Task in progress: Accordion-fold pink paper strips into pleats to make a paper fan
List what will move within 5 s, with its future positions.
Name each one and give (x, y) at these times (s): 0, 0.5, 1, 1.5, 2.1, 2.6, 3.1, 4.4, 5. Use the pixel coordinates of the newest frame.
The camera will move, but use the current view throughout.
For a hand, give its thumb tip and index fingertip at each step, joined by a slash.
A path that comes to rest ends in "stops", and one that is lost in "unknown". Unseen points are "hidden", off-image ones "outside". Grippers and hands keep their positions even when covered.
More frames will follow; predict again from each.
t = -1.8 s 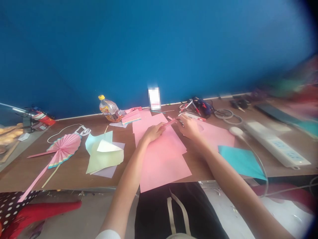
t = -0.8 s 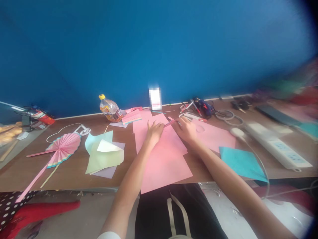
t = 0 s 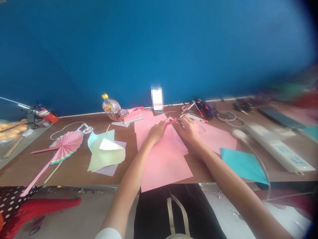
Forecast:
pleated pink paper strip: (169, 123) (160, 128) (158, 129) (158, 129) (158, 129) (159, 130) (155, 129) (153, 130) (153, 124)
left hand: (165, 127)/(170, 119) (169, 126)/(172, 122) (168, 127)/(169, 129) (169, 129)/(168, 129) (169, 128)/(167, 130) (169, 129)/(167, 134) (162, 126)/(162, 131) (165, 127)/(163, 127) (158, 123)/(160, 113)
right hand: (179, 122)/(177, 122) (173, 127)/(170, 124) (174, 127)/(170, 126) (174, 128)/(170, 125) (173, 128)/(171, 129) (172, 128)/(172, 130) (173, 129)/(171, 131) (178, 124)/(177, 119) (174, 132)/(171, 132)

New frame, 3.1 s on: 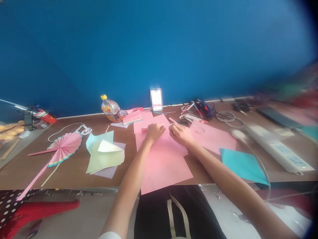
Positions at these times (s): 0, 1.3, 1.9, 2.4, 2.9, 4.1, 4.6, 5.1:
pleated pink paper strip: (155, 130) (152, 131) (153, 124) (158, 127) (162, 125) (160, 138) (160, 141) (159, 142)
left hand: (162, 126)/(161, 131) (164, 128)/(163, 128) (158, 124)/(159, 113) (153, 119)/(148, 111) (155, 121)/(157, 119) (163, 124)/(167, 125) (167, 126)/(169, 132) (168, 127)/(171, 128)
right hand: (173, 130)/(171, 132) (178, 125)/(176, 120) (174, 132)/(171, 133) (168, 130)/(166, 126) (174, 127)/(170, 125) (171, 129)/(168, 125) stops

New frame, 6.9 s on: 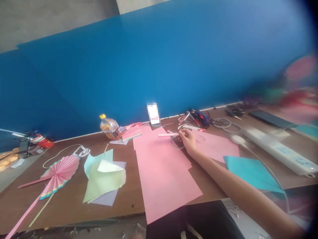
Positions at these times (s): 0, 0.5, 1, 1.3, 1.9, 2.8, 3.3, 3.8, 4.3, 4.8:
pleated pink paper strip: (168, 135) (169, 135) (167, 136) (165, 135) (169, 151) (164, 144) stops
right hand: (181, 132)/(181, 133) (180, 132)/(180, 133) (180, 132)/(180, 131) (178, 133)/(179, 136) (172, 141)/(168, 138) (169, 132)/(165, 129) (168, 129)/(164, 126) stops

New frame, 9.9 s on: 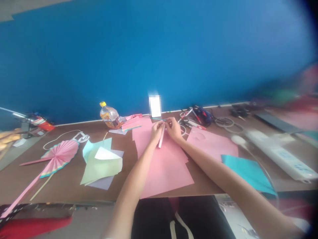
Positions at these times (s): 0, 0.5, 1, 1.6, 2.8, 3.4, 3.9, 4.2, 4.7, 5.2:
pleated pink paper strip: (161, 136) (164, 135) (167, 126) (171, 122) (168, 119) (166, 119) (168, 122) (163, 122) stops
left hand: (164, 124)/(164, 122) (167, 126)/(164, 121) (170, 126)/(170, 126) (170, 126)/(171, 125) (160, 123)/(162, 125) (158, 121)/(158, 120) (160, 122)/(161, 121) (163, 122)/(163, 121) (164, 122)/(166, 121) (165, 123)/(167, 121)
right hand: (167, 123)/(167, 120) (172, 122)/(171, 117) (172, 118)/(174, 114) (177, 113)/(179, 111) (178, 117)/(181, 111) (178, 117)/(180, 114) (178, 119)/(178, 116) (169, 120)/(167, 117) (167, 123)/(163, 119) (168, 125)/(163, 120)

